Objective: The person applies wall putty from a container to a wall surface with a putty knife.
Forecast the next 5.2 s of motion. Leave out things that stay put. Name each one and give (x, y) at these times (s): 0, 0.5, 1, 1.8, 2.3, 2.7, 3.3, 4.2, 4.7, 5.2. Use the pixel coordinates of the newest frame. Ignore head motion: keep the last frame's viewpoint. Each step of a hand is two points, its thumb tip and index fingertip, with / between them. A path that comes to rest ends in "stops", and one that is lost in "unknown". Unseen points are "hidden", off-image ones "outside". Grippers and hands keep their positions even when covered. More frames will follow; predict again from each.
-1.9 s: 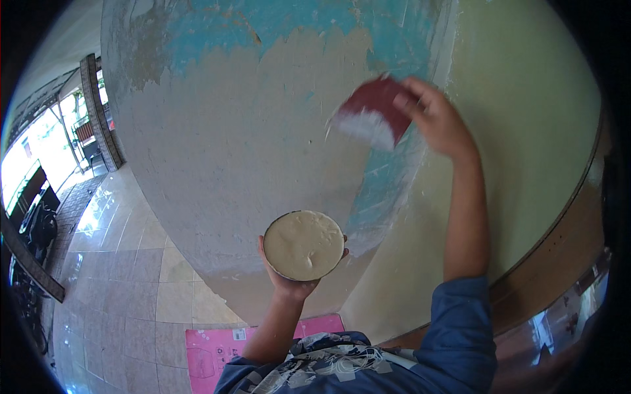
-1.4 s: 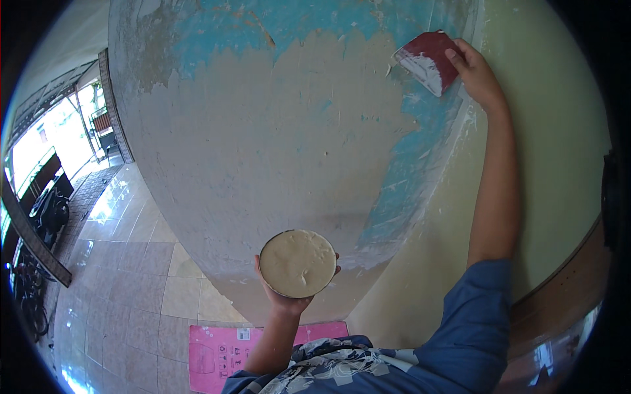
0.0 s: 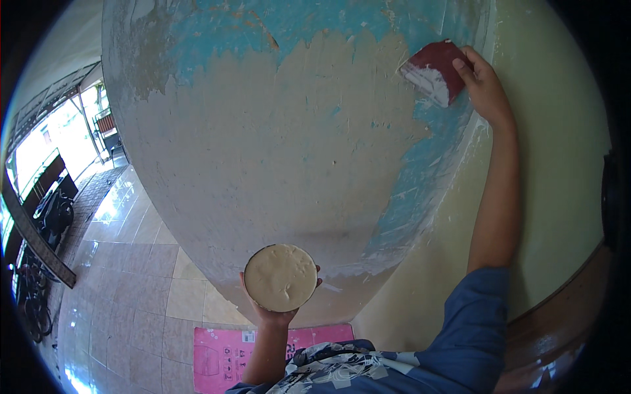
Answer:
round container of beige putty: hidden hidden (283, 277) (285, 280) (284, 281) (285, 281) (285, 282) (285, 283) (289, 283) (291, 288)
dark red putty scraper: (436, 72) (448, 57) (451, 60) (456, 60) (453, 73) (447, 80) (426, 92) (442, 78) (332, 266) (343, 275)
right hand: (454, 59)/(449, 53) (468, 48)/(467, 42) (472, 54)/(469, 52) (470, 56)/(468, 53) (472, 68)/(468, 64) (465, 73)/(461, 67) (453, 77)/(453, 73) (457, 77)/(457, 73) (344, 250)/(338, 251) (352, 260)/(346, 256)

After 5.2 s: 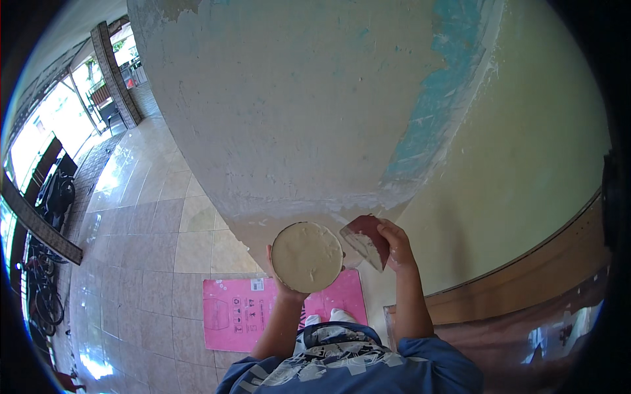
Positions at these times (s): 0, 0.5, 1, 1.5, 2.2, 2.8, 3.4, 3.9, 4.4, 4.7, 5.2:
round container of beige putty: (308, 257) (307, 256) (307, 256) (307, 256) (309, 253) (313, 248) (313, 234) (277, 228) (303, 215) (294, 206) (293, 212)
dark red putty scraper: (367, 240) (359, 247) (355, 253) (361, 254) (368, 256) (366, 224) (474, 28) (465, 8) (456, 7) (458, 9) (459, 2)
left hand: (264, 248)/(306, 231) (265, 248)/(297, 230) (267, 246)/(299, 229) (268, 247)/(299, 231) (269, 245)/(304, 228) (270, 234)/(319, 220) (267, 222)/(318, 205) (232, 213)/(289, 196) (256, 203)/(311, 184) (248, 193)/(304, 171) (247, 202)/(302, 176)
right hand: (378, 224)/(370, 218) (375, 229)/(364, 221) (372, 235)/(361, 235) (376, 239)/(368, 241) (386, 238)/(378, 233) (386, 220)/(388, 211) (492, 26)/(485, 26) (486, 3)/(479, 3) outside outside outside

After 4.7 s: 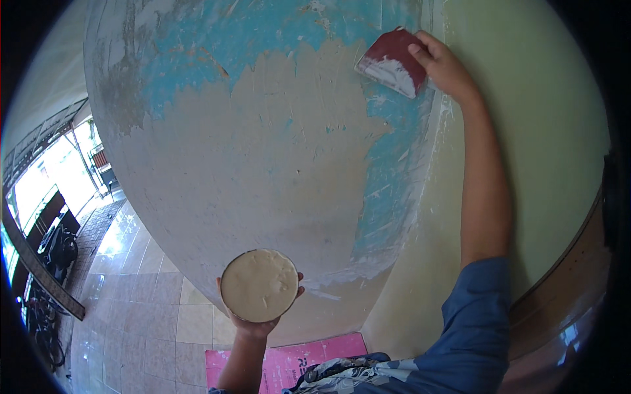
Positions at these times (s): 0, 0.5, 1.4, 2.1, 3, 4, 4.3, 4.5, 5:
round container of beige putty: (259, 287) (259, 291) (263, 294) (267, 297) (270, 298) (270, 299) (273, 299) (274, 300) (280, 299)
dark red putty scraper: (392, 62) (393, 54) (404, 37) (383, 63) (399, 39) (390, 66) (398, 49) (389, 53) (412, 39)
left hand: (220, 277)/(267, 256) (220, 284)/(265, 261) (223, 289)/(268, 265) (226, 292)/(270, 269) (229, 294)/(272, 271) (230, 296)/(273, 272) (232, 296)/(276, 272) (234, 296)/(275, 272) (239, 296)/(282, 273)
right hand: (411, 38)/(409, 33) (410, 39)/(412, 31) (420, 29)/(420, 24) (403, 41)/(405, 37) (414, 29)/(417, 23) (408, 40)/(404, 38) (417, 34)/(411, 35) (411, 33)/(410, 34) (428, 32)/(425, 33)

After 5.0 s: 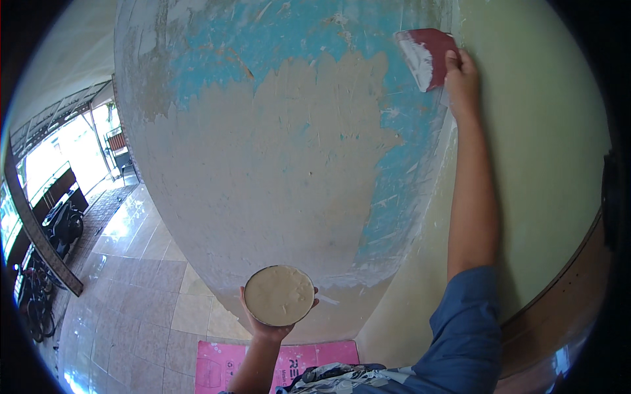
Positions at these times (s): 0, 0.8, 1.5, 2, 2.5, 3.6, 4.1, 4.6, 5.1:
round container of beige putty: (279, 295) (292, 302) (295, 299) (296, 304) (302, 307) (305, 290) (304, 291) stops
dark red putty scraper: (429, 57) (336, 288) (341, 298) (343, 311) (347, 306) (421, 86) (419, 100) (413, 101) (417, 78)
left hand: (239, 288)/(284, 270) (252, 292)/(286, 278) (257, 287)/(291, 276) (260, 289)/(296, 281) (266, 291)/(302, 284) (267, 276)/(317, 263) (266, 279)/(313, 264) (264, 282)/(308, 267) unknown
right hand: (444, 51)/(442, 52) (347, 266)/(339, 258) (354, 283)/(346, 284) (360, 297)/(353, 299) (369, 296)/(366, 282) (438, 79)/(435, 76) (434, 83)/(430, 79) (427, 82)/(424, 77) (437, 67)/(435, 61)

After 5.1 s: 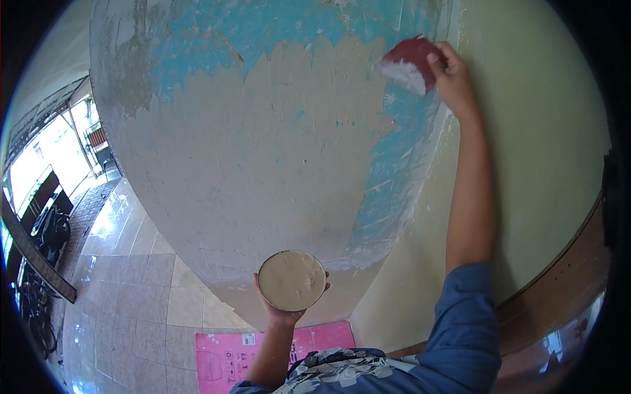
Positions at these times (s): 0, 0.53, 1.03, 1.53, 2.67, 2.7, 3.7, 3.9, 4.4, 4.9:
round container of beige putty: (294, 282) (292, 282) (291, 281) (290, 281) (287, 282) (287, 282) (281, 282) (280, 285) (275, 298) (268, 314)
dark red putty scraper: (409, 65) (419, 74) (405, 98) (406, 78) (401, 96) (403, 87) (420, 51) (385, 151) (316, 270) (305, 299)
right hand: (430, 55)/(429, 49) (440, 60)/(437, 54) (422, 77)/(418, 72) (420, 64)/(419, 59) (425, 74)/(422, 70) (423, 70)/(421, 64) (440, 52)/(438, 49) (408, 138)/(400, 135) (326, 253)/(319, 246) (320, 283)/(311, 281)

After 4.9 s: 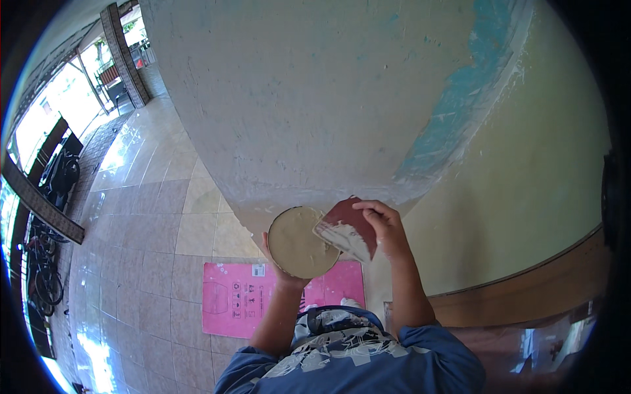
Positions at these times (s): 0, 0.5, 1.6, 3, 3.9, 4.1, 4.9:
round container of beige putty: (304, 242) (304, 248) (305, 248) (317, 238) (326, 230) (324, 230) (320, 230)
dark red putty scraper: (348, 229) (349, 246) (353, 242) (373, 224) (391, 187) (442, 126) (498, 34)
left hand: (262, 236)/(298, 217) (264, 242)/(296, 223) (266, 241)/(297, 224) (277, 220)/(329, 209) (287, 206)/(344, 202) (286, 210)/(342, 204) (277, 217)/(326, 201)
right hand: (367, 212)/(357, 208) (365, 231)/(357, 233) (371, 229)/(364, 230) (395, 228)/(392, 225) (415, 185)/(413, 178) (469, 133)/(468, 126) (522, 40)/(517, 34)

